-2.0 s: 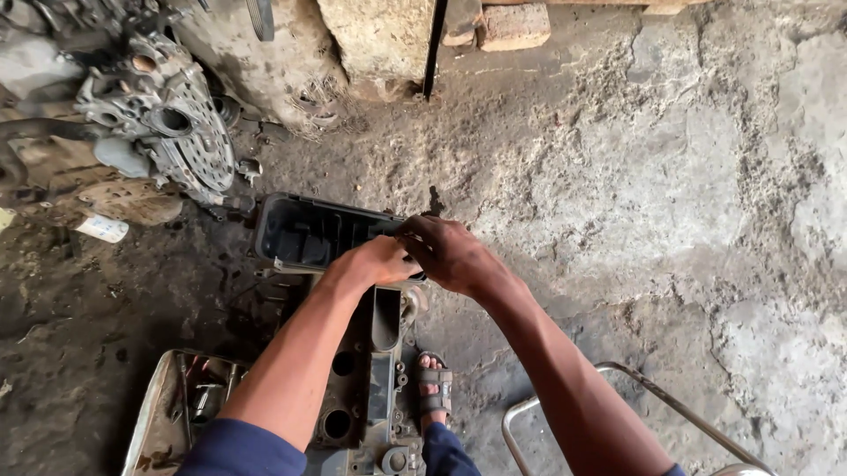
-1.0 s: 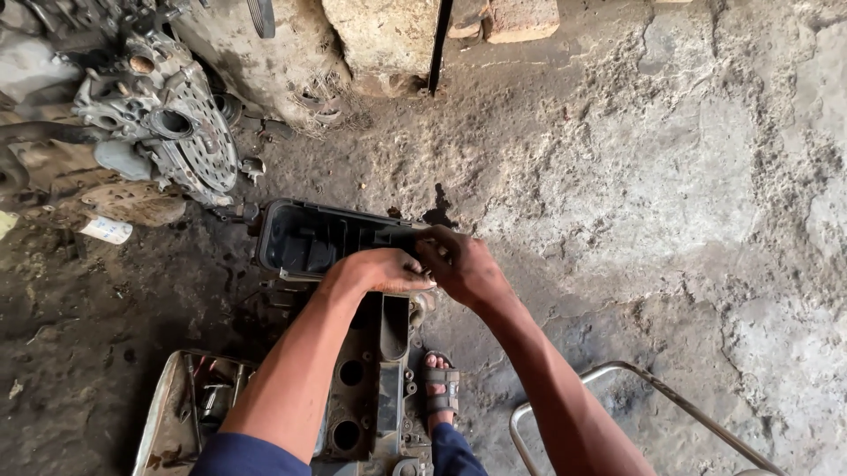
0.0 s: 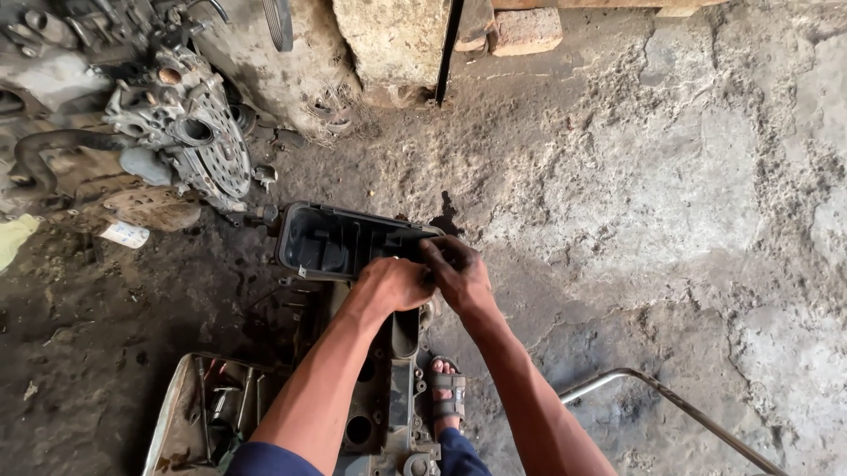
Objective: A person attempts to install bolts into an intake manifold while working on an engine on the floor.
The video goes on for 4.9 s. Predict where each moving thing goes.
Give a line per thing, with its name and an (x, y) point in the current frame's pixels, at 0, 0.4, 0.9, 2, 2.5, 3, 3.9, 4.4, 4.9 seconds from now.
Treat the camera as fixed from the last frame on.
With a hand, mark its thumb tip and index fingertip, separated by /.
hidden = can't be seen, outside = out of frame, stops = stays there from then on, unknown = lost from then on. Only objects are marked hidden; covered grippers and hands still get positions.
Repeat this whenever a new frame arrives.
left hand: (435, 284)/(418, 292) (432, 280)/(424, 283) (431, 280)/(421, 275) (432, 287)/(418, 290) (441, 281)/(429, 261) (435, 282)/(425, 267) (428, 281)/(420, 273) (421, 283)/(421, 259) (425, 282)/(413, 297)
right hand: (421, 242)/(422, 243) (457, 243)/(443, 245) (432, 278)/(429, 263) (421, 249)/(426, 244) (452, 255)/(440, 260) (434, 285)/(448, 294) (437, 285)/(443, 269) (421, 255)/(447, 289) (444, 288)/(442, 272)

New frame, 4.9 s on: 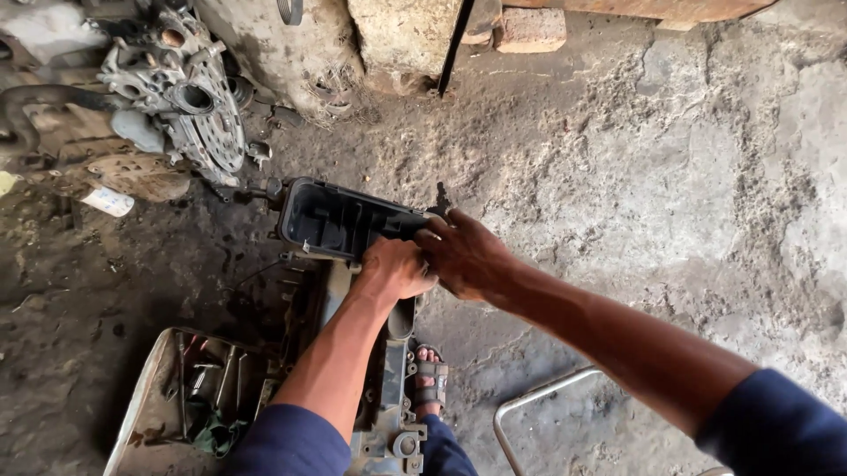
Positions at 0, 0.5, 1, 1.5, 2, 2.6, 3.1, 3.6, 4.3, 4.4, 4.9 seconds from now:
left hand: (421, 267)/(407, 282) (418, 274)/(408, 287) (426, 268)/(417, 279) (435, 261)/(424, 278) (429, 287)/(419, 294) outside outside outside outside outside outside
right hand: (439, 274)/(438, 258) (436, 272)/(457, 260) (430, 260)/(458, 264) (433, 261)/(456, 266) (407, 254)/(417, 251) (340, 458)/(367, 459) outside outside outside outside outside

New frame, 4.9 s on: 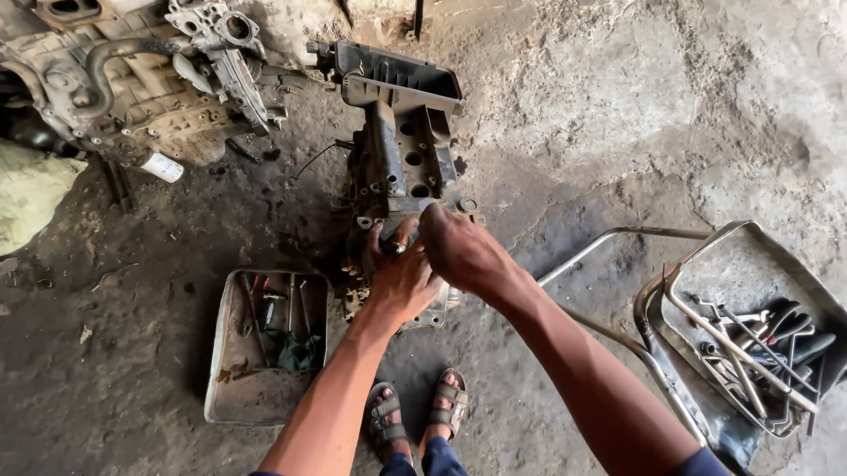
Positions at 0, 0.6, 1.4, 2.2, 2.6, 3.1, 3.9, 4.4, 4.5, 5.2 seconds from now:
left hand: (446, 272)/(455, 247) (447, 264)/(444, 262) (435, 276)/(440, 268) (446, 271)/(452, 258) (444, 267)/(441, 262) (450, 267)/(448, 259) (439, 268)/(436, 265) (444, 267)/(444, 256) (446, 268)/(444, 258) (446, 268)/(446, 267)
right hand: (424, 242)/(434, 235) (443, 247)/(429, 232) (431, 239)/(425, 224) (452, 225)/(439, 215) (440, 254)/(428, 234) (455, 235)/(439, 215) (448, 252)/(430, 238) (450, 227)/(432, 222) (451, 238)/(427, 232) (451, 227)/(430, 224)

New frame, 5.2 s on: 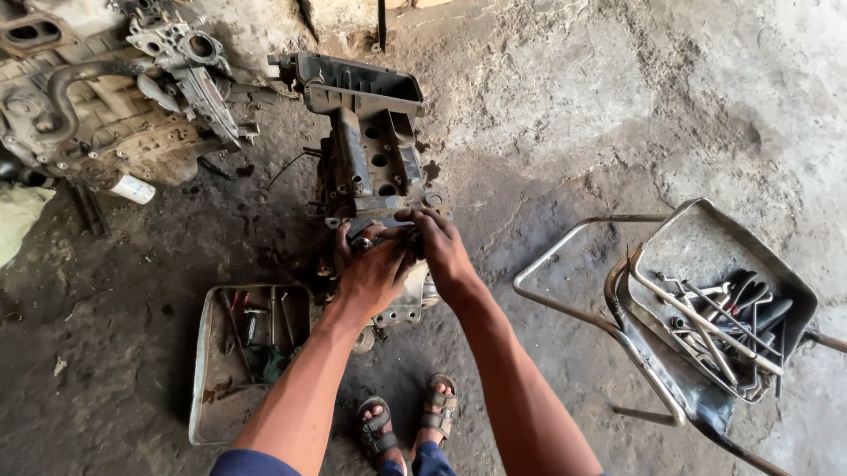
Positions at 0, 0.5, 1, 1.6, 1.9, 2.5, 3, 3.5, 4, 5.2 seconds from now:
left hand: (414, 254)/(415, 255) (410, 260)/(406, 258) (411, 259)/(408, 246) (415, 263)/(409, 253) (402, 268)/(407, 251) (408, 270)/(410, 247) (415, 260)/(409, 255) (409, 254)/(410, 245) (409, 265)/(406, 255) (408, 265)/(406, 259)
right hand: (414, 213)/(394, 213) (385, 240)/(371, 228) (375, 237)/(386, 233) (407, 215)/(386, 224) (372, 240)/(389, 245) (383, 231)/(389, 229) (406, 214)/(392, 224) (396, 244)/(403, 215) (389, 242)/(380, 219) (397, 227)/(394, 236)

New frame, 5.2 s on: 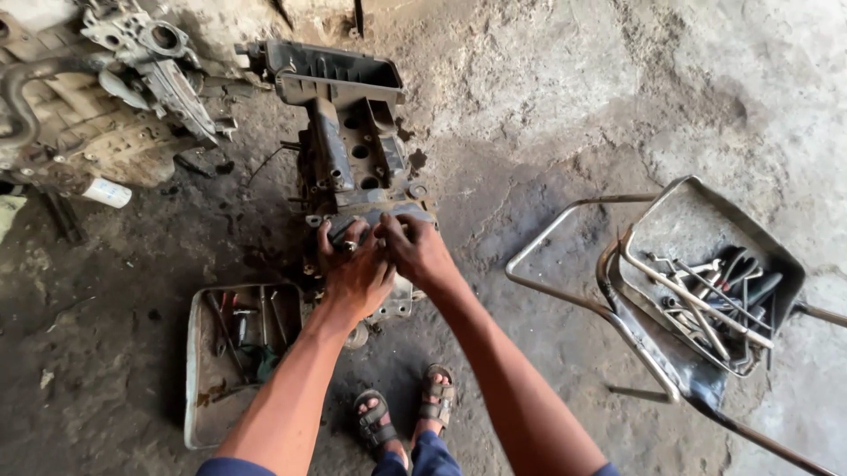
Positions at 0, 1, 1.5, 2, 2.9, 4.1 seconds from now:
L-shaped metal socket wrench: hidden (397, 240) (398, 244) (386, 254) (404, 247) (405, 261)
left hand: (395, 255)/(393, 249) (391, 263)/(391, 257) (390, 269)/(390, 256) (395, 268)/(392, 255) (387, 266)/(393, 253) (381, 269)/(386, 265)
right hand: (380, 217)/(378, 226) (370, 242)/(366, 229) (375, 244)/(367, 227) (378, 255)/(371, 241) (408, 265)/(409, 259) (408, 267)/(422, 269)

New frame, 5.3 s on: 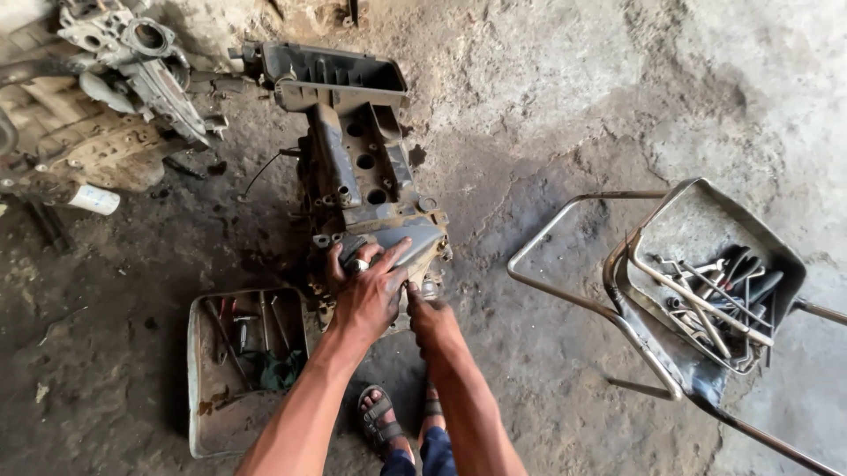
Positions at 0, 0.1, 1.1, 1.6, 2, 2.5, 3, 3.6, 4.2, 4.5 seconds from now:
L-shaped metal socket wrench: (409, 284) (407, 281) (459, 210) (453, 225) (456, 220) (452, 235) (458, 221) (454, 227) stops
left hand: (393, 287)/(399, 283) (392, 288)/(398, 283) (409, 287)/(400, 284) (410, 285)/(399, 286) (411, 281)/(400, 283) (412, 279)/(399, 282) stops
right hand: (411, 280)/(408, 315) (411, 281)/(405, 314) (445, 210)/(452, 207) (444, 220)/(458, 191) (454, 220)/(450, 198) (447, 193)/(437, 192) (476, 204)/(460, 193) (470, 205)/(463, 205) (454, 183)/(441, 181) (478, 193)/(452, 190)

